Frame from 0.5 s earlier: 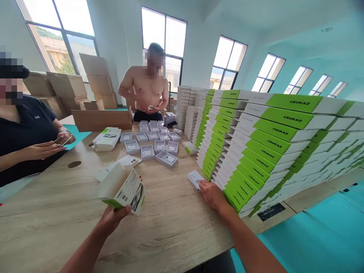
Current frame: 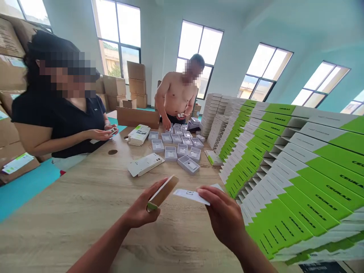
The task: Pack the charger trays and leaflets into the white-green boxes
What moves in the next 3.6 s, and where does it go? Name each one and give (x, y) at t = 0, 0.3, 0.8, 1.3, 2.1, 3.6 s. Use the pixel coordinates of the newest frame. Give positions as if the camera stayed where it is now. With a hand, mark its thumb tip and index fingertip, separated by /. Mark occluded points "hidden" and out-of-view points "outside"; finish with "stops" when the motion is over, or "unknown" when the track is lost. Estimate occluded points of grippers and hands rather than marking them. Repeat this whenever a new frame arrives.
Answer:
white-green box: (157, 191) (162, 194) (161, 191) (162, 203) (178, 221) outside
plastic charger tray: (189, 164) (189, 164) (186, 182) (188, 232) (179, 208) hidden
right hand: (204, 198)/(195, 191) (181, 189)/(174, 180) (179, 212)/(175, 191) (199, 251)/(186, 214) (189, 230)/(203, 192) outside

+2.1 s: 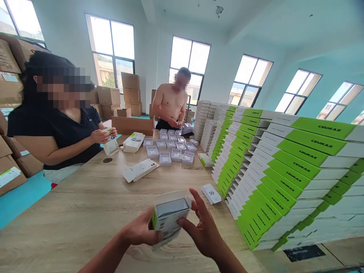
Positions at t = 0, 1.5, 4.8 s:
white-green box: (171, 218) outside hidden
left hand: (168, 233)/(178, 207) outside/(165, 258) unknown
right hand: (181, 224)/(192, 189) outside/(183, 271) unknown

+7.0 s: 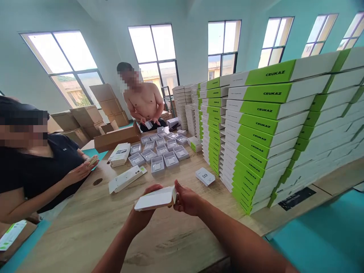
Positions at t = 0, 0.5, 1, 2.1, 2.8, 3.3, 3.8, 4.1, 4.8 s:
white-green box: (156, 199) (142, 196) (154, 196) (136, 198) (146, 198) (145, 199) (142, 201) (146, 205) outside
plastic charger tray: (171, 159) (171, 159) (171, 159) (173, 223) (177, 196) (175, 195) (173, 197) (175, 202) (176, 245)
white printed leaflet: (205, 176) (204, 178) (166, 203) hidden hidden hidden hidden hidden hidden
left hand: (160, 202)/(157, 186) (148, 201)/(148, 198) (150, 204)/(148, 194) (136, 205)/(135, 192) (145, 201)/(143, 192) (142, 203)/(142, 193) (137, 205)/(138, 194) (142, 208)/(142, 196) outside/(143, 261)
right hand: (176, 180)/(174, 189) (205, 183)/(204, 185) (164, 195)/(174, 204) (180, 235)/(164, 216) (171, 210)/(170, 191) (167, 209)/(165, 189) (163, 212)/(163, 187) (157, 218)/(162, 184) (187, 264)/(181, 243)

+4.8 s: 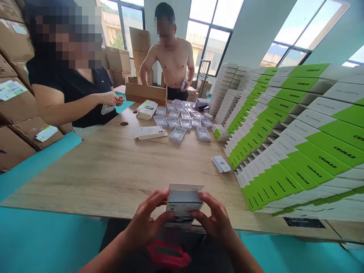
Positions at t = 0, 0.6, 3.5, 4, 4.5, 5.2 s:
white-green box: (184, 206) (183, 212) (221, 129) stops
white-green box: (151, 133) (151, 133) (144, 125) (169, 147) (175, 150) (174, 147)
left hand: (169, 213)/(168, 193) (171, 221)/(174, 221) (159, 146)/(156, 142) (171, 153)/(167, 147) stops
right hand: (195, 213)/(197, 198) (194, 224)/(196, 223) (153, 138)/(147, 127) (196, 165)/(192, 158) (222, 167)/(219, 167) (217, 164)/(216, 169)

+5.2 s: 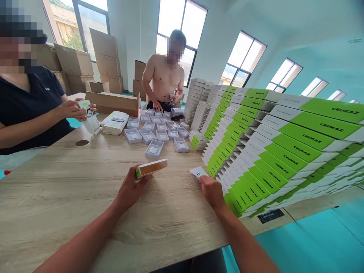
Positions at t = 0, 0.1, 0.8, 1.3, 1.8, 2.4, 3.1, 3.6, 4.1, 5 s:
white-green box: (151, 168) (152, 170) (156, 171) (148, 168) (153, 170) (167, 189) (173, 247) (173, 255) (175, 256) (191, 131)
plastic charger tray: (154, 149) (154, 149) (154, 149) (154, 149) (166, 196) (188, 207) (174, 239) hidden hidden hidden
white printed leaflet: (199, 174) (199, 175) (178, 190) hidden hidden hidden hidden hidden hidden hidden
left hand: (148, 175)/(143, 167) (148, 175)/(144, 167) (148, 177)/(146, 169) (139, 173)/(137, 164) (142, 176)/(141, 166) (155, 191)/(161, 184) (157, 267)/(163, 246) outside outside/(174, 264) (150, 187)/(159, 175)
right hand: (199, 178)/(198, 183) (199, 180)/(199, 186) (186, 184)/(188, 194) (162, 162)/(161, 159) (174, 212)/(163, 202) (189, 219)/(185, 195) (188, 257)/(184, 246) outside outside/(190, 272) (188, 137)/(193, 132)

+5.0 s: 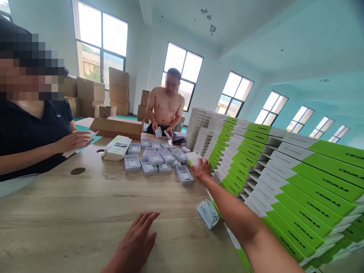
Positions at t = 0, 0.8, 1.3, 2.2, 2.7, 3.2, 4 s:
white-green box: (195, 159) (202, 164) stops
white-green box: hidden hidden (95, 180) (139, 178) (151, 244) (147, 229) (139, 219)
white printed leaflet: (209, 213) (209, 213) (209, 213) (209, 213) (209, 213) (210, 198) hidden
left hand: (148, 233)/(160, 216) (152, 237)/(162, 221) (160, 247)/(165, 245) (154, 220)/(157, 217) (155, 264)/(166, 229) (156, 250)/(154, 210) (143, 238)/(143, 203)
right hand: (193, 166)/(197, 161) (177, 184)/(181, 178) (147, 196)/(145, 194) (142, 189)/(136, 186) (194, 220)/(190, 224) (214, 205)/(214, 199) (177, 194)/(179, 186)

